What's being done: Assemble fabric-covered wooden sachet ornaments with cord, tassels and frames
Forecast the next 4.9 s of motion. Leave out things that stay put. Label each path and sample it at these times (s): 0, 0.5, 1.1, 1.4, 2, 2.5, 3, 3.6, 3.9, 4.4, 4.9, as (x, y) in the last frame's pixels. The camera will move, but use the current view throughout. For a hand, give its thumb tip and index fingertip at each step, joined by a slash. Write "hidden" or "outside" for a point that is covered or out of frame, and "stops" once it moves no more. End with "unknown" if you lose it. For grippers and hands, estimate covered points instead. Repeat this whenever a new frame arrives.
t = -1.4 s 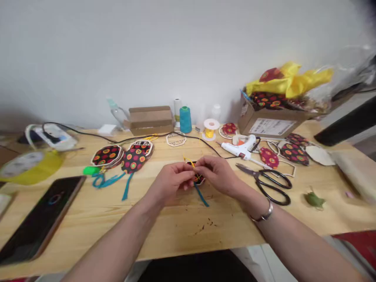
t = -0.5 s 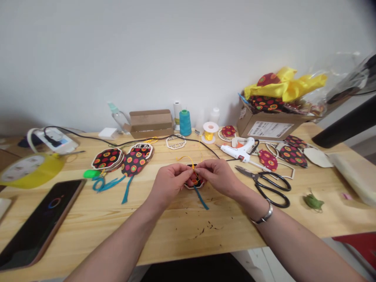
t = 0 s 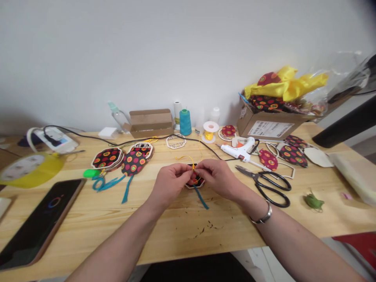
left hand: (194, 172)/(196, 173) (198, 169)/(196, 174) (196, 170)/(194, 174) (195, 168)/(194, 172) (194, 168)/(193, 169) (193, 165)/(194, 170) (194, 165)/(194, 170) (193, 165)/(193, 172) (194, 167)/(194, 172) (198, 171)/(197, 180) (197, 172)/(197, 178)
right hand: (198, 170)/(196, 176) (198, 170)/(196, 175) (198, 171)/(194, 175) (199, 169)/(198, 174) (195, 177)/(196, 181) (199, 164)/(197, 165) (190, 174)/(187, 174) (193, 170)/(194, 174) (195, 167)/(195, 174) (192, 172)/(196, 174) (197, 172)/(195, 175)

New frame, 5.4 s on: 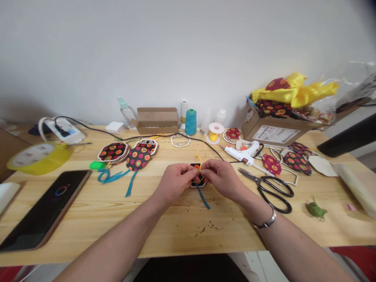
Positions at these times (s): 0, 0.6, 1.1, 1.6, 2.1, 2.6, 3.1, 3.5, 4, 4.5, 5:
left hand: (201, 171)/(201, 177) (199, 171)/(200, 176) (202, 173)/(198, 177) (202, 173)/(201, 177) (197, 168)/(198, 169) (199, 166)/(198, 169) (199, 167)/(198, 168) (197, 168)/(196, 170) (199, 167)/(198, 171) (203, 172)/(202, 181) (201, 172)/(200, 182)
right hand: (202, 171)/(202, 178) (202, 170)/(200, 176) (202, 171)/(201, 176) (202, 171)/(203, 176) (202, 169)/(200, 174) (201, 169)/(201, 174) (199, 169)/(199, 177) (199, 175)/(196, 176) (198, 178)/(197, 182) (202, 170)/(194, 170) (203, 172)/(199, 176)

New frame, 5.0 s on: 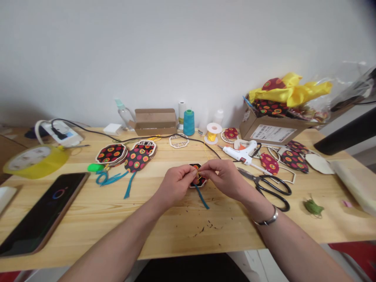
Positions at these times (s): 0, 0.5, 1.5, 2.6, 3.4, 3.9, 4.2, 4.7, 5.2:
yellow cord: (199, 171) (198, 171) (203, 178) (189, 193) (192, 187) (179, 191) (179, 192) (180, 190) (181, 188)
left hand: (199, 172)/(199, 182) (199, 170)/(200, 176) (197, 166)/(197, 166) (203, 177)/(198, 182) (201, 167)/(202, 171) (201, 168)/(201, 173) (200, 169)/(197, 174) stops
right hand: (201, 172)/(198, 176) (201, 171)/(199, 176) (197, 164)/(198, 175) (196, 174)/(196, 174) (200, 164)/(202, 170) stops

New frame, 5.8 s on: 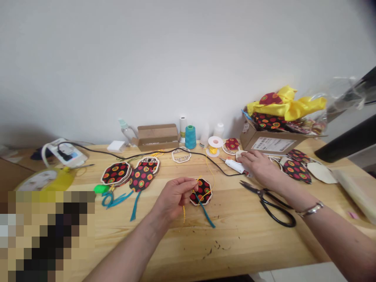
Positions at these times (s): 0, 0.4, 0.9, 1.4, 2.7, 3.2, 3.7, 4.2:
yellow cord: (184, 207) (183, 206) (181, 205) (181, 203) (181, 199) stops
white hot glue gun: (240, 167) (240, 168) (262, 141) (227, 177) (224, 184) stops
left hand: (199, 183)/(198, 184) (198, 181)/(196, 183) (195, 179)/(194, 180) (194, 177)/(192, 180) (191, 174)/(192, 176) stops
right hand: (247, 164)/(238, 161) (246, 164)/(238, 162) (254, 153)/(249, 144) (216, 186)/(218, 179) (215, 189)/(223, 191) stops

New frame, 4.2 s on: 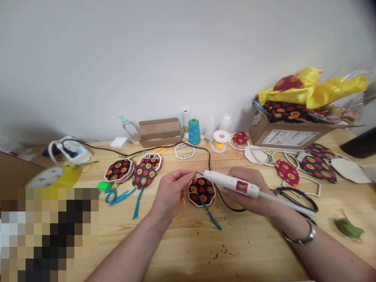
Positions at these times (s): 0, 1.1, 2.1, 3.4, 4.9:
yellow cord: (183, 199) (184, 199) (187, 203) (180, 199) (175, 205)
white hot glue gun: (231, 183) (231, 182) (232, 180) (251, 170) (251, 170)
left hand: (195, 172)/(195, 174) (196, 174)/(196, 175) (195, 176)/(194, 179) (186, 169)/(185, 172) (187, 177)/(185, 178)
right hand: (221, 188)/(233, 192) (220, 187)/(234, 192) (221, 186)/(235, 191) (231, 193)/(229, 190) (215, 201)/(206, 191)

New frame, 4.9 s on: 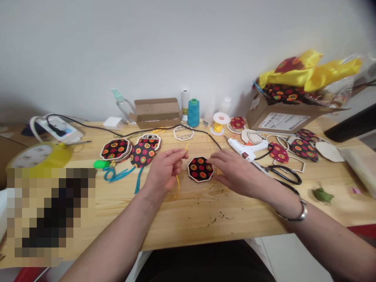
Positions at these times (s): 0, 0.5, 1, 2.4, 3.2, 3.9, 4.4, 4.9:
yellow cord: (177, 177) (178, 179) (178, 179) (183, 192) (190, 202) stops
octagonal patterned sachet with teal tassel: (201, 169) (201, 169) (201, 169) (202, 155) (201, 164) stops
left hand: (189, 152)/(186, 154) (190, 153)/(190, 155) (190, 153)/(190, 154) (195, 164)/(194, 165) (200, 174)/(196, 173) stops
right hand: (214, 175)/(206, 167) (206, 182)/(195, 157) (204, 180)/(196, 157) (207, 162)/(204, 146) (200, 174)/(204, 150) (201, 176)/(200, 162) (203, 177)/(199, 175) (205, 175)/(202, 177)

